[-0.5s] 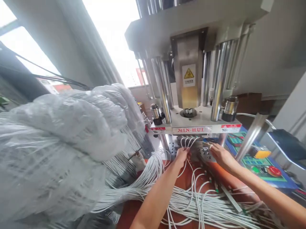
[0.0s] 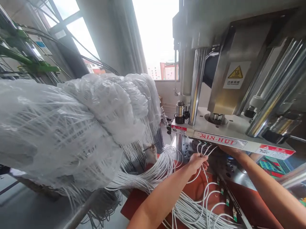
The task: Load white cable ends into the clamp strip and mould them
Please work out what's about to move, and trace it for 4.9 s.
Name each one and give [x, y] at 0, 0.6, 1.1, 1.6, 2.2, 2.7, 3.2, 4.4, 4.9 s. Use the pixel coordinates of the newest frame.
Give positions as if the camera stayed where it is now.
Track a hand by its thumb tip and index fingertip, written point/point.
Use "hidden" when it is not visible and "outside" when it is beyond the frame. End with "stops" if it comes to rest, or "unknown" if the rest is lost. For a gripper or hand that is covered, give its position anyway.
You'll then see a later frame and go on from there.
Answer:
metal clamp strip: [231, 200] [231, 200] [231, 200] [231, 200] [231, 200] [244, 215] [236, 208] [213, 147] [212, 146]
metal clamp strip: hidden [210, 146] [225, 164] [241, 174] [242, 182] [239, 181] [237, 181] hidden hidden
small bunch of white cables: [203, 155] [210, 167] [221, 192] [211, 183] [167, 146] hidden hidden hidden hidden
small bunch of white cables: [209, 200] [209, 200] [209, 200] [209, 200] [209, 200] [204, 210] [198, 202] [200, 172] [198, 169]
left hand: [209, 156]/[208, 160] [215, 169]/[215, 177] [235, 203]/[229, 205] [211, 186]/[208, 193] [166, 132]/[160, 138] [221, 192]/[228, 182] [219, 189]/[228, 183] [204, 147]/[203, 141] [202, 141]/[200, 137]

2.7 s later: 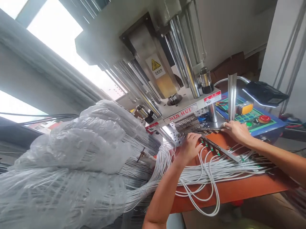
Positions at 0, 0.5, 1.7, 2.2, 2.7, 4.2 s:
metal clamp strip: [219, 149] [218, 148] [187, 120] [187, 120] [186, 120] [191, 118]
small bunch of white cables: [206, 165] [202, 164] [194, 143] [191, 142] [191, 142] [195, 147]
left hand: [201, 146]/[202, 137] [203, 145]/[206, 137] [182, 125]/[179, 121] [178, 122]/[176, 120] [176, 122]/[177, 119] [190, 123]/[191, 121]

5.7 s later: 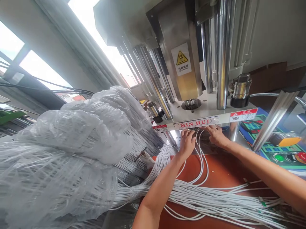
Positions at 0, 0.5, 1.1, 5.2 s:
large bundle of white cables: [208, 199] [208, 199] [208, 199] [215, 208]
left hand: [196, 138]/[197, 132] [192, 138]/[192, 133] [189, 136]/[191, 131] [206, 219]/[202, 221]
right hand: [212, 136]/[201, 128] [211, 137]/[198, 128] [205, 135]/[193, 130] unknown

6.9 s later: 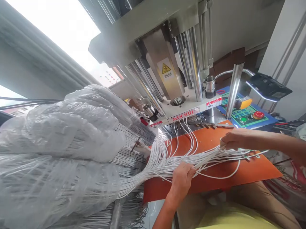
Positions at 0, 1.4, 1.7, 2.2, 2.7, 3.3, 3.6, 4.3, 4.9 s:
metal clamp strip: [214, 125] [214, 125] [214, 125] [214, 125] [214, 125] [210, 124] [209, 126] [207, 132] [207, 131]
small bunch of white cables: hidden [208, 186] [206, 180] [207, 181] [207, 179] [199, 162] [200, 164] stops
large bundle of white cables: [206, 158] [197, 159] [215, 156] stops
left hand: [193, 167]/[193, 174] [222, 165]/[221, 170] [219, 159]/[220, 166] [223, 160]/[225, 168] [224, 153]/[220, 163] [207, 140]/[206, 145] [206, 138]/[208, 139] [208, 142]/[209, 142] [205, 145]/[212, 142]
right hand: [225, 143]/[226, 151] [218, 157]/[212, 157] [226, 139]/[213, 135] [226, 136]/[221, 139] [219, 153]/[211, 153] [221, 123]/[217, 125] unknown

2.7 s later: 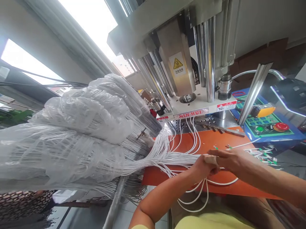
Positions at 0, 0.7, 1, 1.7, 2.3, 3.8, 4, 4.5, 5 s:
metal clamp strip: [221, 128] [217, 127] [216, 129] [212, 134] stops
small bunch of white cables: [201, 180] [197, 162] [198, 164] [198, 166] [198, 166] [198, 161] stops
left hand: [224, 161]/[218, 169] [210, 143]/[208, 148] [209, 141]/[211, 142] [211, 145]/[212, 146] [207, 148]/[215, 146] [204, 136]/[207, 137] [202, 133]/[205, 137] [207, 140]/[209, 141] [207, 140]/[208, 138]
right hand: [218, 159]/[211, 157] [230, 129]/[226, 130] unknown

